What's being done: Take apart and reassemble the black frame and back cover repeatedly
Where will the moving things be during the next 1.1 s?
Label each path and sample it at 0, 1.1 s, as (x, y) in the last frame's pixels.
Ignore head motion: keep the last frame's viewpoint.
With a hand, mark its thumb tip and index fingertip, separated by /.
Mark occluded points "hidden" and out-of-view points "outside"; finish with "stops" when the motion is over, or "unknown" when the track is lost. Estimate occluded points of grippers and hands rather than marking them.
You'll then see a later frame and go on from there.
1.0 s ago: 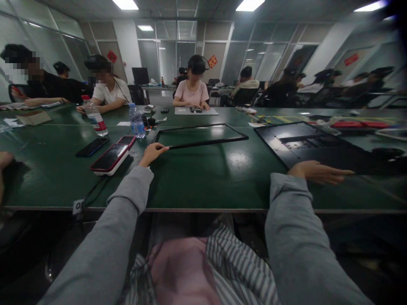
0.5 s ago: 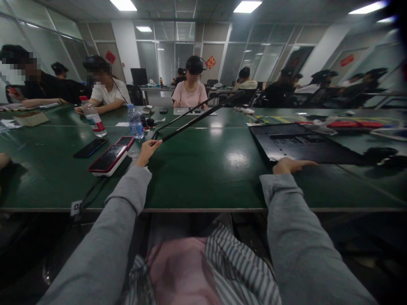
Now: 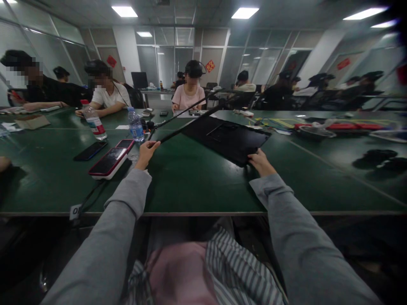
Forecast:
black rectangular monitor frame: (198, 114) (199, 139)
black monitor back cover: (225, 138) (199, 141)
left hand: (161, 141)/(158, 143) (172, 156)/(171, 153)

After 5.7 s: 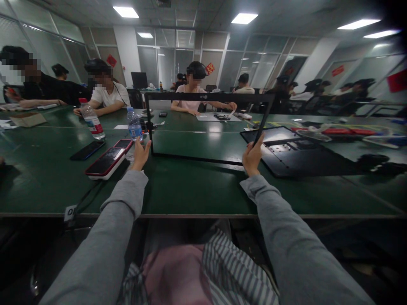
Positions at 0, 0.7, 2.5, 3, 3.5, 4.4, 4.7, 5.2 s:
black rectangular monitor frame: (203, 129) (190, 146) (195, 143) (200, 128) (198, 127) (195, 141) (193, 144) (193, 144)
black monitor back cover: (295, 150) (295, 150) hidden hidden (198, 143) (198, 143) (193, 144) (194, 144)
left hand: (149, 141)/(141, 137) (149, 151)/(148, 152) (166, 157)/(161, 156) (164, 150)/(159, 150) (164, 150)/(159, 148) (168, 156)/(165, 154) (165, 150)/(161, 155) (152, 150)/(151, 150)
right hand: (250, 144)/(261, 134) (233, 155)/(232, 149) unknown

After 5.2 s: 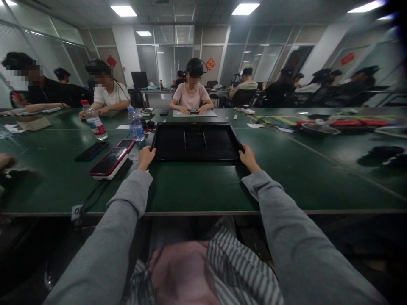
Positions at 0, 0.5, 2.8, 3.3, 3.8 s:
black rectangular monitor frame: (195, 141) (195, 142) (300, 139) (234, 116) (197, 128)
black monitor back cover: (195, 141) (195, 142) (296, 145) stops
left hand: (154, 149)/(153, 149) (154, 148)/(151, 147) (146, 150)/(146, 144) (149, 144)/(150, 143) (151, 142)/(149, 141)
right hand: (237, 150)/(238, 143) (237, 149)/(239, 143) (302, 156)/(333, 145) (256, 136)/(264, 125) (242, 141)/(251, 135)

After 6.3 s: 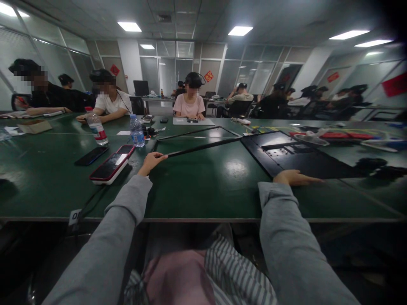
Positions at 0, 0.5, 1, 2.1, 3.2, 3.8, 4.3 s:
black rectangular monitor frame: (199, 139) (196, 122) (198, 117) (197, 146) (191, 149) stops
left hand: (167, 157)/(163, 157) (164, 149)/(160, 152) (162, 148)/(158, 149) (167, 154)/(164, 153) (151, 150)/(146, 151) (160, 152)/(156, 145) (167, 155)/(162, 148)

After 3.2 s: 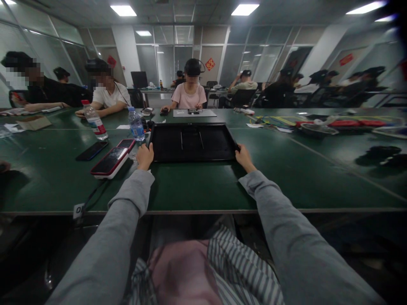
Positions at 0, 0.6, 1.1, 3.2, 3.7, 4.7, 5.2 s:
black rectangular monitor frame: (192, 141) (192, 141) (192, 141) (195, 145) (195, 143) (289, 140) (296, 138)
black monitor back cover: (192, 141) (192, 141) (192, 141) (195, 145) (195, 143) (289, 141) (290, 143)
left hand: (151, 144)/(146, 145) (160, 146)/(155, 139) (168, 148)/(163, 141) (152, 148)/(150, 148) (149, 145)/(146, 145) stops
right hand: (235, 150)/(235, 144) (233, 147)/(237, 140) (223, 149)/(227, 140) (237, 152)/(238, 145) (238, 149)/(238, 142) (301, 158)/(314, 149) (292, 153)/(317, 139)

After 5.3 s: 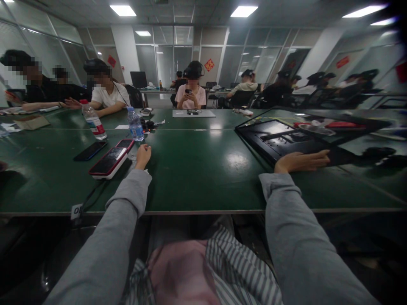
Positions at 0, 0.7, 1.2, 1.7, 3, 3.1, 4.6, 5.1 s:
black rectangular monitor frame: (294, 131) (230, 119) (204, 135) (194, 146) (194, 150) (196, 148) (196, 146) (198, 133)
black monitor back cover: (289, 144) (289, 144) (289, 144) (289, 144) (289, 144) (289, 144) (289, 145) (268, 139)
left hand: (149, 147)/(147, 145) (150, 145)/(148, 144) (155, 145)/(154, 143) (153, 150)/(152, 152) (156, 139)/(149, 127) (164, 143)/(161, 134) (171, 158)/(165, 157) (168, 151)/(163, 152)
right hand: (299, 159)/(328, 152) (263, 139)/(275, 127) (248, 144)/(254, 136) (237, 153)/(237, 146) (239, 154)/(238, 148) (240, 155)/(238, 148) (297, 165)/(320, 166) (273, 159)/(296, 157)

